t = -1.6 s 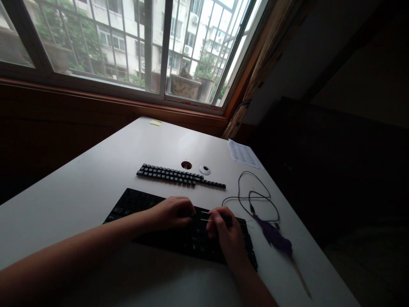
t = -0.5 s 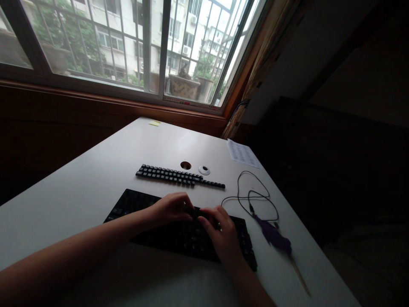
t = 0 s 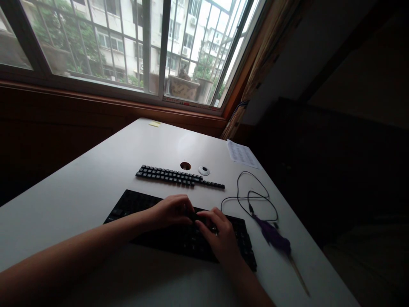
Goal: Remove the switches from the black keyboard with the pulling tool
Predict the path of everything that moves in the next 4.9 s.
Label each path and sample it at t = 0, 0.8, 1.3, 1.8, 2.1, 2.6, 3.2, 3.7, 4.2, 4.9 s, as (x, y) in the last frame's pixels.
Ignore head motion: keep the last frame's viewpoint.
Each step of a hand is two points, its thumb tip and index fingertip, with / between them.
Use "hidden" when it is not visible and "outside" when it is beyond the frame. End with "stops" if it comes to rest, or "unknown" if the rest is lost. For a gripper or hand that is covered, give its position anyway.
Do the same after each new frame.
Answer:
wire keycap puller with black handle: (214, 227) (215, 195) (214, 194) (210, 198) (209, 197) (207, 195) (207, 195) (208, 195) (213, 192) (249, 204)
black keycap: (194, 217) (202, 193) (200, 192) (200, 191) (199, 188) stops
left hand: (191, 224)/(191, 213) (189, 220)/(191, 219) stops
right hand: (199, 222)/(198, 217) (205, 195)/(205, 193) (207, 192)/(204, 188) (209, 199)/(200, 189) (208, 196)/(200, 186) (206, 194)/(198, 184) (206, 195)/(199, 184) (205, 195)/(198, 185) (207, 189)/(203, 182) (250, 200)/(245, 198)

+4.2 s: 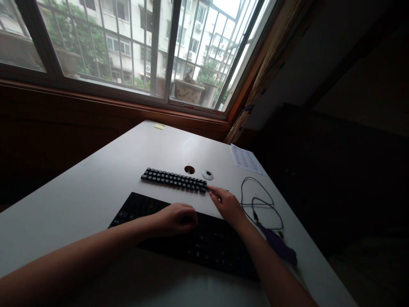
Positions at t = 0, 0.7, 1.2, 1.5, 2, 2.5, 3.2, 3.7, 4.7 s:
wire keycap puller with black handle: (218, 198) (255, 212) (262, 219) (256, 218) (242, 219) (237, 225) (229, 230) (226, 229) (239, 224)
left hand: (194, 227)/(196, 226) (194, 227)/(196, 227) (194, 228)/(196, 230) (194, 232)/(196, 233) (195, 238)/(198, 236) stops
right hand: (212, 194)/(208, 187) (256, 208)/(251, 206) (268, 212)/(261, 207) (261, 211)/(256, 209) (247, 213)/(244, 213) (229, 223)/(229, 227) (219, 230)/(219, 231) (217, 229)/(217, 230) (226, 225)/(227, 228)

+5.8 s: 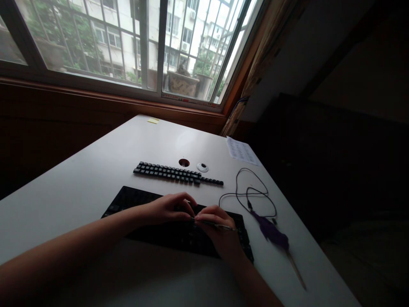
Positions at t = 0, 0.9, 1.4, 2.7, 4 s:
wire keycap puller with black handle: (211, 223) (216, 220) (223, 227) (220, 197) (213, 197)
black keycap: (193, 219) (192, 218) (191, 216) (209, 195) (205, 188)
left hand: (190, 220)/(196, 208) (188, 222)/(189, 208) (188, 218)/(187, 205) (189, 217)/(190, 218) (188, 218)/(189, 219)
right hand: (199, 223)/(196, 220) (203, 222)/(201, 219) (212, 217)/(205, 219) (212, 197)/(210, 195) (214, 196)/(205, 187)

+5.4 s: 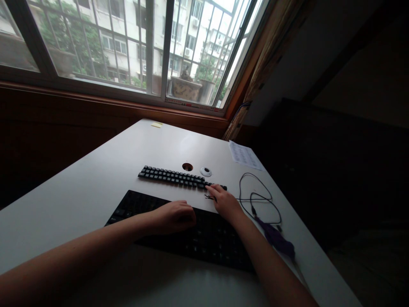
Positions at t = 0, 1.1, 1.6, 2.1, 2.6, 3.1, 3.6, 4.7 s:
wire keycap puller with black handle: (213, 198) (227, 192) (237, 214) (228, 222) (225, 223) (225, 224) (231, 222) (230, 232)
right hand: (214, 197)/(206, 187) (220, 192)/(223, 185) (245, 205)/(235, 211) (234, 212)/(225, 217) (216, 221)/(217, 226) (216, 221)/(219, 228) (225, 219)/(224, 224) (221, 225)/(224, 235)

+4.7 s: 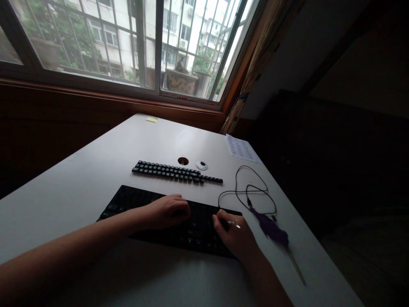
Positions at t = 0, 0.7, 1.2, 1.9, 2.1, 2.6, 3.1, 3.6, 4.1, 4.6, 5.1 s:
wire keycap puller with black handle: (225, 223) (224, 219) (226, 217) (223, 215) (217, 216) (212, 218) (210, 218) (209, 217) (210, 218) (225, 215) (213, 220)
black keycap: hidden hidden hidden hidden hidden (193, 216) (192, 217) (190, 215) (187, 213) (186, 204) (194, 208)
left hand: (188, 218)/(188, 219) (187, 218)/(188, 219) (187, 218)/(188, 219) (187, 218)/(190, 215) (186, 223)/(194, 211) (189, 223)/(193, 214) (186, 221)/(191, 214) (185, 220)/(190, 214) (183, 217)/(190, 212) (184, 207)/(188, 203) (189, 214)/(192, 207)
right hand: (216, 217)/(219, 227) (215, 213)/(217, 221) (216, 212)/(220, 223) (211, 210)/(210, 216) (205, 211)/(204, 214) (200, 214)/(200, 214) (202, 214)/(199, 215) (204, 212)/(199, 216) (202, 213)/(198, 219) (223, 207)/(217, 217) (204, 214)/(200, 212)

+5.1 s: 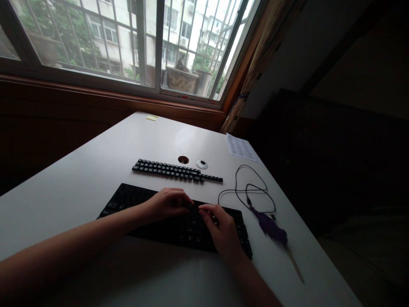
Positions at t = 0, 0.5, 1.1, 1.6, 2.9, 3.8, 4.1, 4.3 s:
wire keycap puller with black handle: (213, 218) (205, 232) (205, 234) (208, 228) (220, 187) (217, 190) stops
black keycap: (194, 206) (190, 217) (190, 219) (192, 216) (210, 186) (209, 183) stops
left hand: (189, 212)/(192, 205) (188, 223)/(191, 216) (188, 224)/(191, 216) (186, 219)/(189, 210) (187, 212)/(191, 213) stops
right hand: (204, 212)/(200, 210) (197, 222)/(190, 215) (199, 222)/(190, 216) (199, 220)/(195, 213) (213, 187)/(212, 187) (216, 191)/(208, 184) (214, 190)/(207, 181) (214, 189)/(206, 180)

